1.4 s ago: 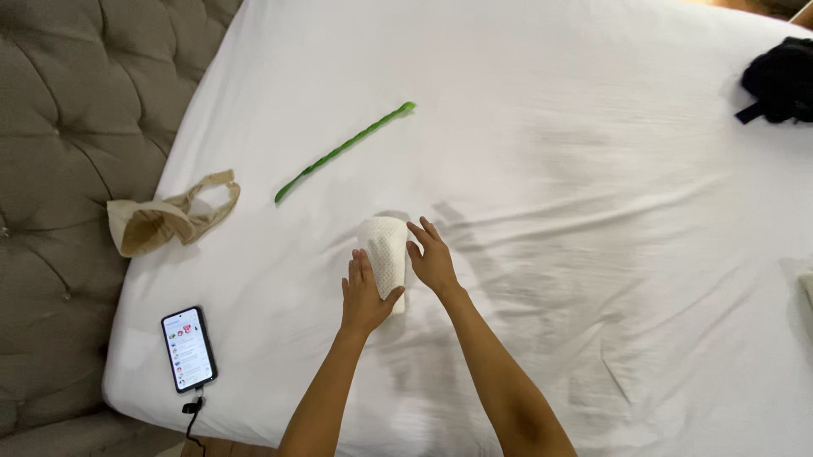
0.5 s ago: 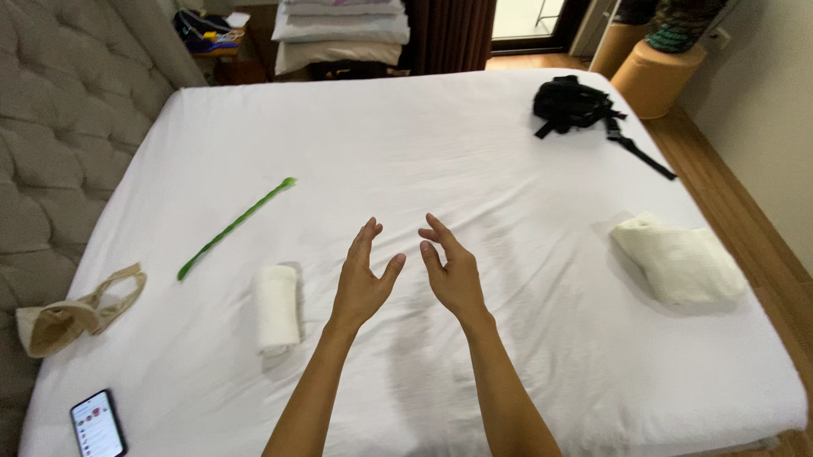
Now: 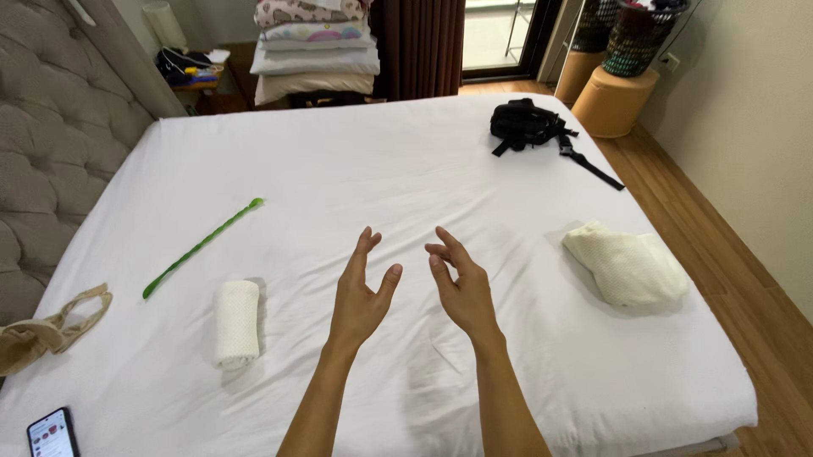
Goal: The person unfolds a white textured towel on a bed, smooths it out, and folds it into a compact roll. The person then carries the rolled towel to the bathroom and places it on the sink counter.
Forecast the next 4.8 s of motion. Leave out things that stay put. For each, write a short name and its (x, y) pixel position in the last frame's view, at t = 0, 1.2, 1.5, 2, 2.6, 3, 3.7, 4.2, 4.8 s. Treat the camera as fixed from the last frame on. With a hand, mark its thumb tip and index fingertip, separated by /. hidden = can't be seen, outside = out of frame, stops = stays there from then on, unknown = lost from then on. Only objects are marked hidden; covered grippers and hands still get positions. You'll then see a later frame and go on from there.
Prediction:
cream-white textured towel with yellow stain: (626, 267) (626, 267) (626, 267) (626, 267) (626, 267) (621, 301) (567, 305) (509, 365) (495, 303)
left hand: (399, 267)/(365, 228) (451, 370)/(424, 313) (530, 339)/(504, 286) (599, 271)/(594, 283) (593, 248)/(584, 253) (587, 244)/(581, 249) (508, 243)/(502, 259) (490, 344)/(488, 340) (442, 299)/(431, 293)
right hand: (433, 256)/(439, 229) (517, 369)/(526, 332) (596, 350)/(603, 319) (700, 290)/(692, 276) (614, 256)/(609, 253) (578, 293)/(579, 268) (585, 299)/(568, 285) (524, 362)/(514, 355) (527, 268)/(520, 272)

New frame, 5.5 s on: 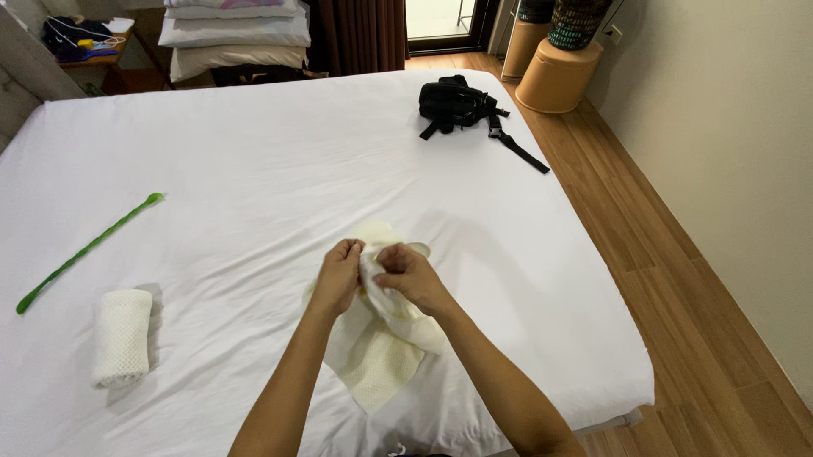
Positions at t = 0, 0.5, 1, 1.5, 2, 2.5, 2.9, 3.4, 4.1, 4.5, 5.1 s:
cream-white textured towel with yellow stain: (377, 324) (385, 283) (395, 320) (395, 326) (370, 331) (354, 336) (353, 342) (355, 340) (327, 326) (375, 343) (366, 341)
left hand: (359, 243)/(369, 246) (215, 243)/(217, 252) (362, 255)/(369, 249) (363, 279)/(353, 268) (283, 256)/(292, 259) (326, 280)/(327, 263) (340, 272)/(341, 272) (309, 253)/(312, 252) (118, 255)/(113, 255) (376, 287)/(363, 255) (354, 280)/(336, 245)
right hand: (376, 279)/(377, 265) (546, 219)/(552, 217) (396, 261)/(394, 224) (363, 268)/(364, 259) (356, 285)/(365, 274) (325, 285)/(330, 270) (351, 268)/(363, 262) (367, 284)/(374, 271) (438, 252)/(446, 237) (359, 274)/(364, 259) (352, 268)/(351, 254)

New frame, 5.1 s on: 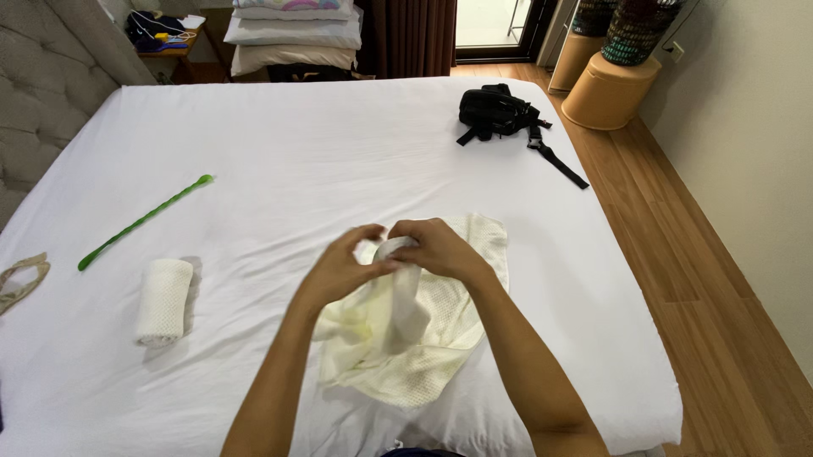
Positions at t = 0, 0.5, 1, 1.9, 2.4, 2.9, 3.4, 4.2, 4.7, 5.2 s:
cream-white textured towel with yellow stain: (406, 320) (400, 316) (405, 319) (394, 275) (393, 301) (387, 272) (370, 271) (394, 270) (396, 266) (407, 286)
left hand: (396, 266)/(380, 233) (358, 225)/(364, 229) (378, 265)/(370, 266) (274, 206)/(278, 206) (370, 227)/(370, 229) (299, 206)/(296, 205) (276, 206)/(268, 199) (378, 208)/(376, 206) (342, 204)/(333, 197) (394, 234)/(393, 237)
right hand: (394, 255)/(393, 243) (388, 267)/(393, 265) (389, 269)/(392, 262) (439, 222)/(451, 228) (401, 263)/(398, 258) (515, 188)/(512, 160) (473, 239)/(482, 227) (443, 246)/(448, 237) (472, 228)/(481, 220) (435, 250)/(447, 246)

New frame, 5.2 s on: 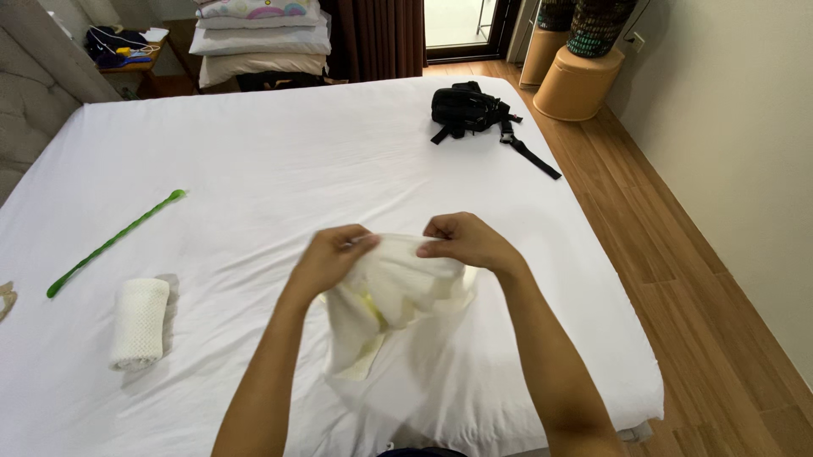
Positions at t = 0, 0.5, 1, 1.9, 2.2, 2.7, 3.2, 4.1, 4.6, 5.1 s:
cream-white textured towel with yellow stain: (391, 289) (372, 292) (381, 306) (263, 371) (235, 421) (243, 408) (291, 352) (339, 335) (343, 343) (347, 349)
left hand: (376, 238)/(375, 241) (319, 233)/(305, 219) (379, 266)/(374, 256) (127, 353)/(131, 388) (78, 419)/(100, 432) (136, 385)/(147, 383) (197, 331)/(163, 305) (320, 256)/(325, 260) (336, 267)/(337, 263) (344, 269)/(349, 262)
right hand: (417, 251)/(429, 247) (434, 240)/(442, 237) (380, 247)/(384, 247) (213, 318)/(230, 310) (174, 359)/(170, 352) (200, 351)/(201, 334) (313, 221)/(309, 220) (360, 242)/(358, 241) (363, 251)/(360, 247) (361, 262)/(359, 255)

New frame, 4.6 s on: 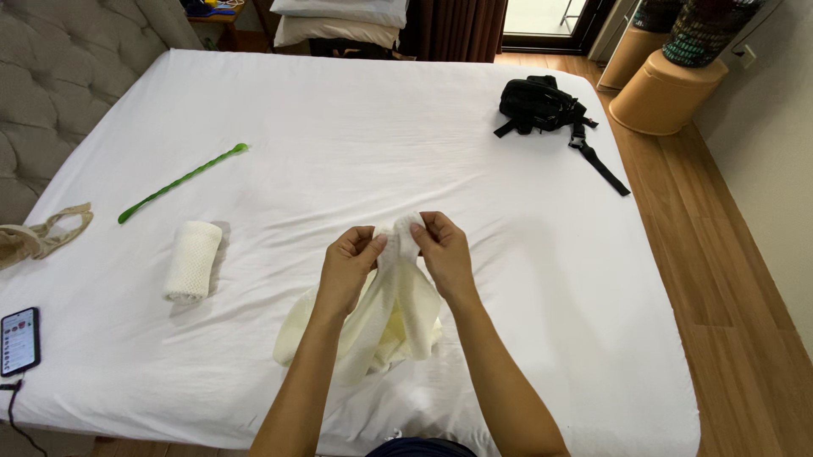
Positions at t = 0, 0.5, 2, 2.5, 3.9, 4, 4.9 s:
cream-white textured towel with yellow stain: (379, 311) (381, 317) (390, 314) (389, 313) (439, 274) (432, 277) (430, 288)
left hand: (383, 237)/(384, 234) (390, 240)/(395, 235) (406, 239)/(406, 239) (413, 254)/(412, 249) (299, 236)/(273, 216) (332, 225)/(312, 198) (448, 216)/(450, 213)
right hand: (412, 225)/(409, 222) (408, 236)/(407, 230) (410, 253)/(413, 246) (423, 254)/(423, 241) (581, 197)/(581, 191) (527, 216)/(524, 208) (460, 230)/(461, 221)

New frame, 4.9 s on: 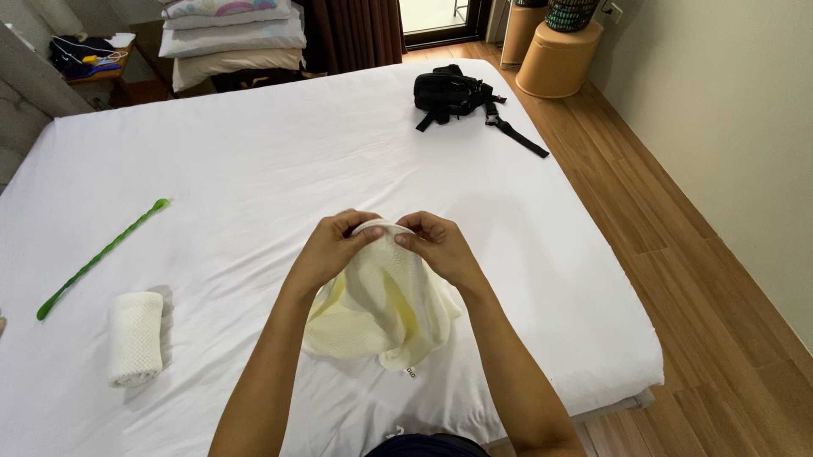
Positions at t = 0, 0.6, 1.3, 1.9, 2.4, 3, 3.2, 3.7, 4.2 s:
cream-white textured towel with yellow stain: (381, 302) (379, 302) (378, 301) (384, 305) (382, 303) (347, 275) (331, 265) (346, 285) (339, 288)
left hand: (382, 229)/(383, 225) (373, 229)/(375, 222) (367, 228)/(373, 224) (373, 231)/(374, 223) (382, 228)/(380, 221) (278, 176)/(281, 169) (214, 169)/(217, 170) (191, 210)/(193, 212) (180, 214)/(181, 216)
right hand: (397, 239)/(396, 230) (394, 247)/(394, 245) (384, 247)/(383, 238) (392, 241)/(392, 237) (386, 248)/(391, 245) (410, 254)/(407, 244) (415, 262)/(415, 250) (433, 283)/(434, 270) (439, 283)/(446, 274)

